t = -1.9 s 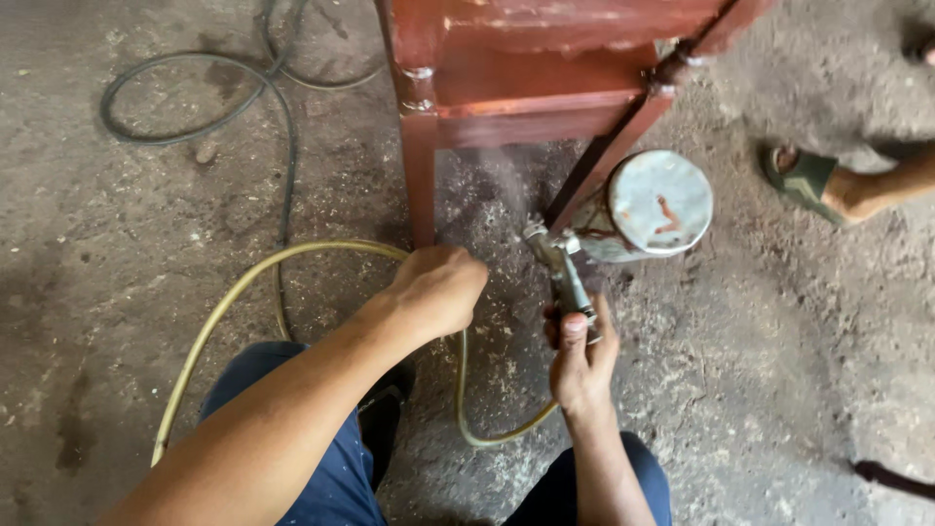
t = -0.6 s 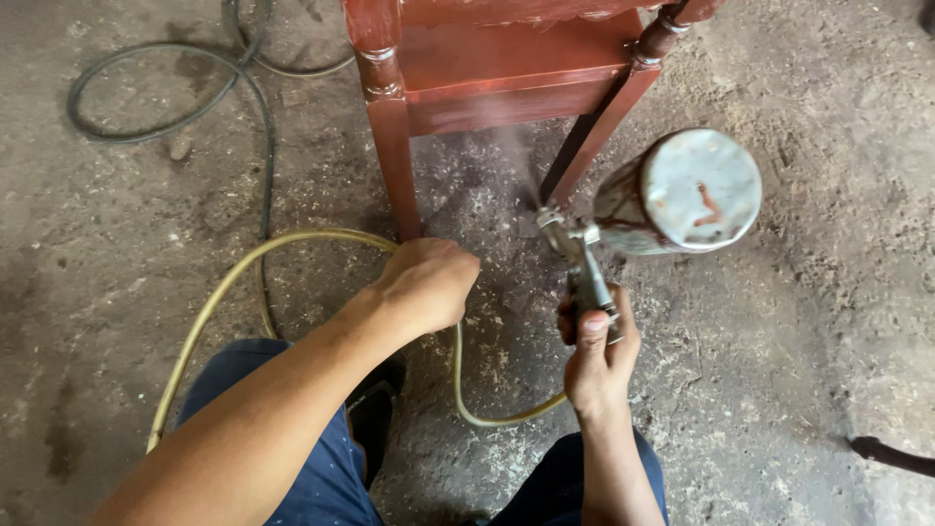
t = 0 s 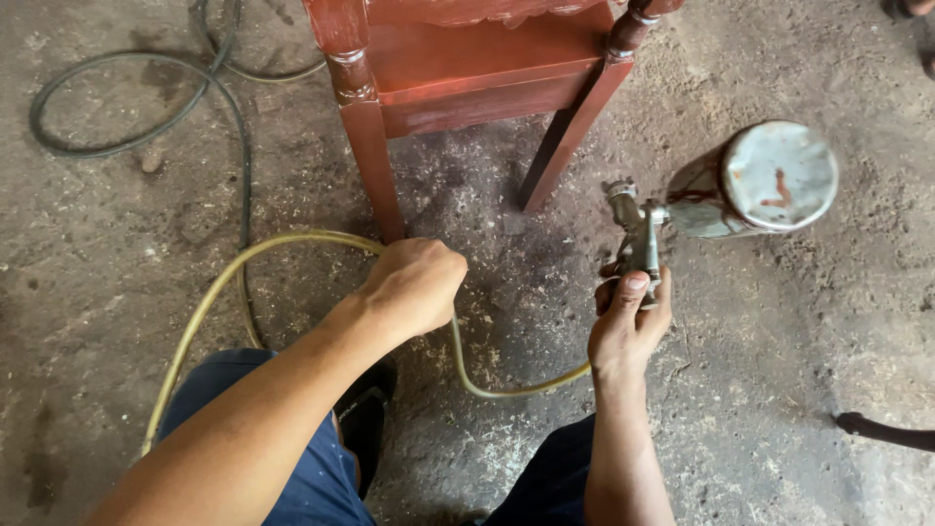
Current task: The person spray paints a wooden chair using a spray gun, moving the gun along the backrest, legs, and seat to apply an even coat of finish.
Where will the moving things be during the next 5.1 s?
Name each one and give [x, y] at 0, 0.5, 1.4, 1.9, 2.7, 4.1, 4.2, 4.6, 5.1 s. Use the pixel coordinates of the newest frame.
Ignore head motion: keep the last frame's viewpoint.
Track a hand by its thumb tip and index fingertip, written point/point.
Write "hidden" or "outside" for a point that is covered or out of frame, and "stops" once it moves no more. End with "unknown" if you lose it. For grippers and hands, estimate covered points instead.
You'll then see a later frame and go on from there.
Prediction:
metal spray gun with paint cup: [698, 213] [664, 223] [791, 199] [753, 216] [573, 230] [641, 224] [660, 221] [593, 234] [686, 223]
yellow air hose: [314, 235] [335, 237] [357, 227] [351, 234] [316, 250] [317, 252] [317, 252] [325, 247] [333, 249]
left hand: [433, 294]/[429, 292] [459, 295]/[457, 296] [479, 292]/[480, 292] [473, 300]/[471, 296] [446, 320]/[443, 316] [455, 326]/[451, 325] [458, 325]/[454, 324] stops
right hand: [639, 282]/[620, 272] [619, 302]/[608, 289] [711, 272]/[694, 270] [676, 292]/[671, 281] [554, 334]/[535, 298] [606, 310]/[589, 293] [623, 303]/[607, 286] [570, 327]/[557, 298] [635, 294]/[623, 286]

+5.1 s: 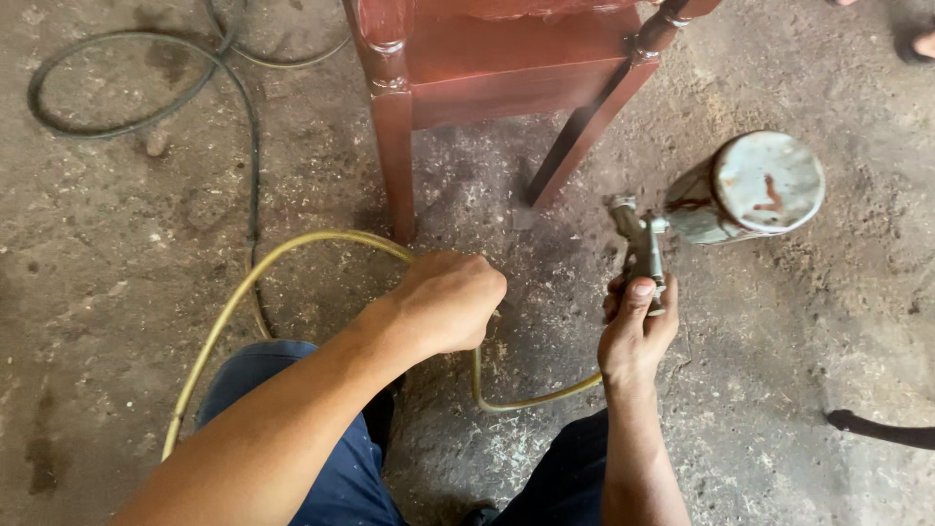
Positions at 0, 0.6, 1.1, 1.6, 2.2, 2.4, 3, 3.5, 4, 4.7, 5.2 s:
metal spray gun with paint cup: [694, 218] [591, 226] [593, 223] [625, 214] [686, 232] [697, 217] [897, 104] [706, 123] [593, 145] [553, 177] [580, 197]
yellow air hose: [339, 235] [341, 236] [338, 234] [347, 229] [351, 225] [355, 224] [383, 232] [356, 214] [320, 218] [302, 203] [329, 222]
left hand: [467, 312]/[465, 313] [466, 328]/[464, 327] [468, 317]/[467, 318] [470, 315]/[469, 314] [463, 308]/[458, 306] [474, 306]/[466, 306] [518, 301]/[516, 303] [483, 293]/[484, 291] [450, 296]/[449, 291] [448, 293]/[446, 288] [472, 327]/[460, 317]
right hand: [644, 287]/[627, 279] [571, 313]/[560, 296] [569, 305]/[556, 292] [592, 285]/[586, 279] [645, 327]/[624, 288] [655, 303]/[636, 288] [835, 182]/[782, 210] [707, 224]/[657, 254] [602, 276]/[569, 243] [531, 329]/[537, 268] [554, 314]/[563, 264]

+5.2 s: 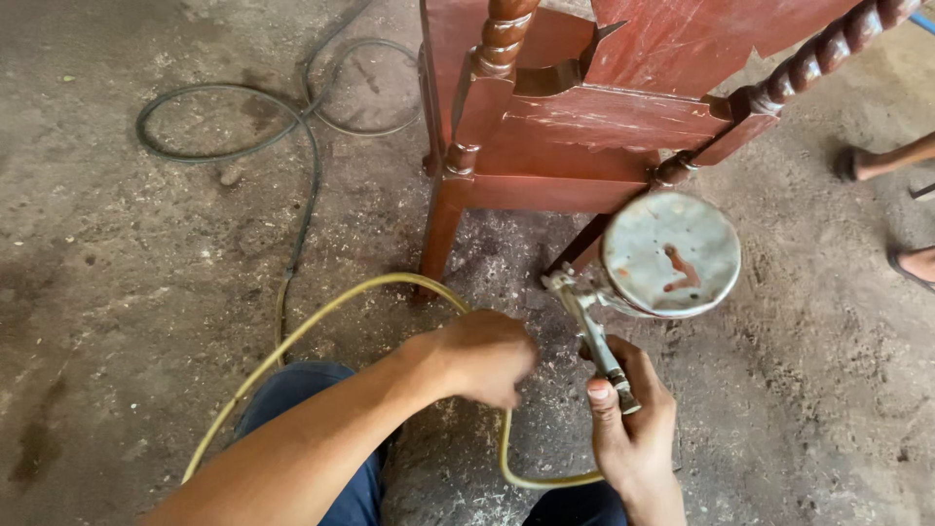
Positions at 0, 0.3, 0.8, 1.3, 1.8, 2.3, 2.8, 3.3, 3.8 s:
metal spray gun with paint cup: [621, 289] [619, 302] [589, 300] [651, 278] [764, 297] [729, 312] [799, 328] [800, 320] [772, 315]
yellow air hose: [394, 278] [413, 272] [431, 268] [371, 261] [395, 274] [397, 264] [407, 270] [415, 269] [379, 261]
left hand: [502, 392]/[493, 381] [583, 375]/[604, 354] [580, 384]/[588, 380] [492, 311]/[490, 313] [501, 393]/[478, 359] [483, 363]/[477, 358] [499, 357]/[489, 356] [504, 353]/[495, 360] [474, 348]/[468, 338]
right hand: [593, 384]/[598, 345] [577, 383]/[581, 375] [559, 397]/[557, 387] [625, 383]/[590, 333] [710, 372]/[674, 343] [676, 397]/[647, 363] [712, 383]/[700, 365] [706, 380]/[706, 365] [699, 375]/[685, 367]

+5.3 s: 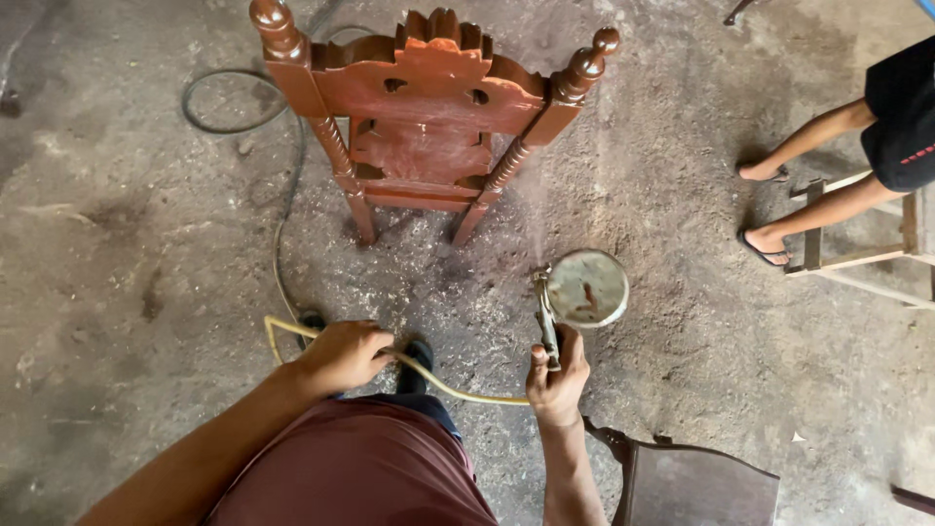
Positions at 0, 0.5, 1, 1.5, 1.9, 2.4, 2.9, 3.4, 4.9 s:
metal spray gun with paint cup: [567, 297] [541, 272] [603, 304] [679, 307] [649, 317] [737, 263] [716, 242] [702, 252] [584, 260]
yellow air hose: [412, 364] [426, 365] [422, 365] [434, 357] [433, 364] [514, 345] [567, 349] [577, 349] [560, 367]
left hand: [391, 357]/[377, 356] [410, 358]/[399, 356] [393, 352]/[385, 351] [404, 349]/[393, 347] [414, 354]/[405, 349] [484, 345]/[473, 343] [545, 352]/[533, 354] [555, 354]/[543, 355] [540, 366]/[531, 374]
right hand: [539, 350]/[557, 321] [522, 315]/[535, 309] [574, 358]/[569, 342] [616, 372]/[618, 327] [604, 385]/[609, 340] [710, 331]/[683, 298] [730, 309]/[697, 278] [716, 305]/[685, 278] [603, 302]/[600, 287]

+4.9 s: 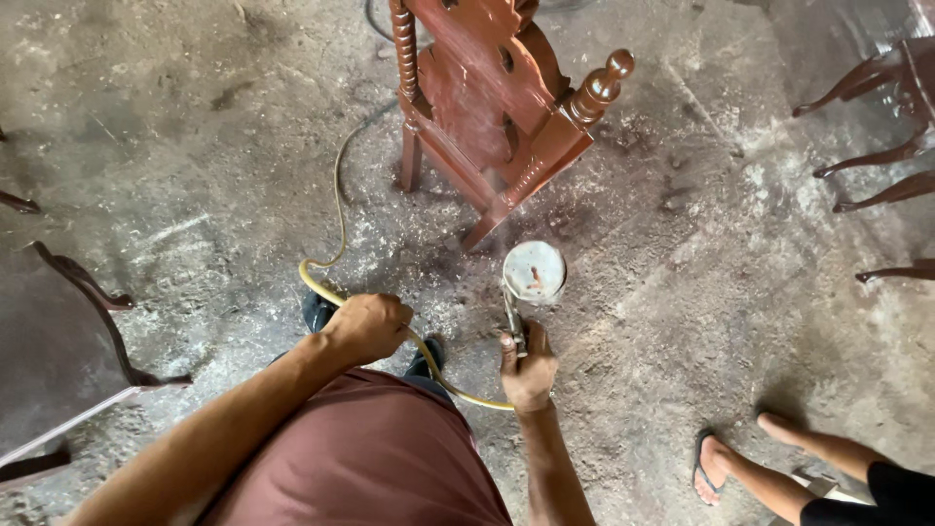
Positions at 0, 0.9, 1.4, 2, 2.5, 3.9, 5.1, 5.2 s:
metal spray gun with paint cup: [526, 286] [468, 265] [400, 200] [405, 174] [415, 202] [436, 202] [446, 217] [444, 207]
yellow air hose: [422, 345] [339, 308] [269, 241] [294, 229] [290, 200] [321, 214] [327, 222] [327, 228]
left hand: [406, 327]/[396, 328] [320, 298]/[311, 294] [248, 229]/[245, 226] [281, 205]/[286, 203] [276, 183]/[277, 178] [309, 191]/[302, 189] [316, 202]/[310, 198] [316, 206]/[312, 202]
right hand: [508, 331]/[522, 324] [437, 319]/[466, 284] [344, 239]/[398, 219] [380, 219]/[406, 214] [362, 227]/[409, 221] [397, 234]/[438, 231] [405, 247]/[447, 245] [408, 242]/[442, 245]

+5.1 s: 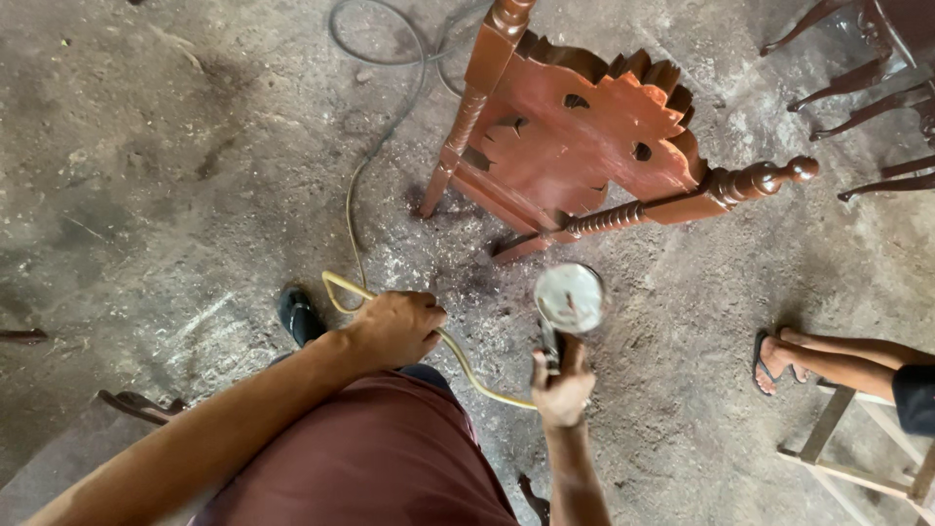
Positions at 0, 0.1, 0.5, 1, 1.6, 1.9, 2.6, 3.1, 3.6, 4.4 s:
metal spray gun with paint cup: [562, 308] [548, 293] [550, 293] [580, 326] [613, 337] [586, 326] [608, 322] [542, 300] [641, 342] [594, 295]
yellow air hose: [456, 349] [454, 354] [452, 353] [461, 353] [449, 334] [415, 312] [390, 302] [381, 300] [395, 303] [413, 294]
left hand: [438, 333]/[424, 327] [436, 336]/[425, 328] [436, 337]/[426, 330] [444, 334]/[433, 328] [428, 319]/[421, 317] [394, 293]/[388, 288] [368, 282]/[364, 271] [364, 281]/[358, 271] [376, 286]/[370, 277] [394, 274]/[387, 263]
right hand: [542, 354]/[564, 331] [532, 341]/[551, 327] [531, 336]/[547, 332] [555, 369]/[580, 341] [567, 362]/[587, 353] [544, 350]/[565, 336] [543, 345]/[552, 330] [499, 341]/[521, 315] [563, 365]/[566, 352] [541, 340]/[548, 315]

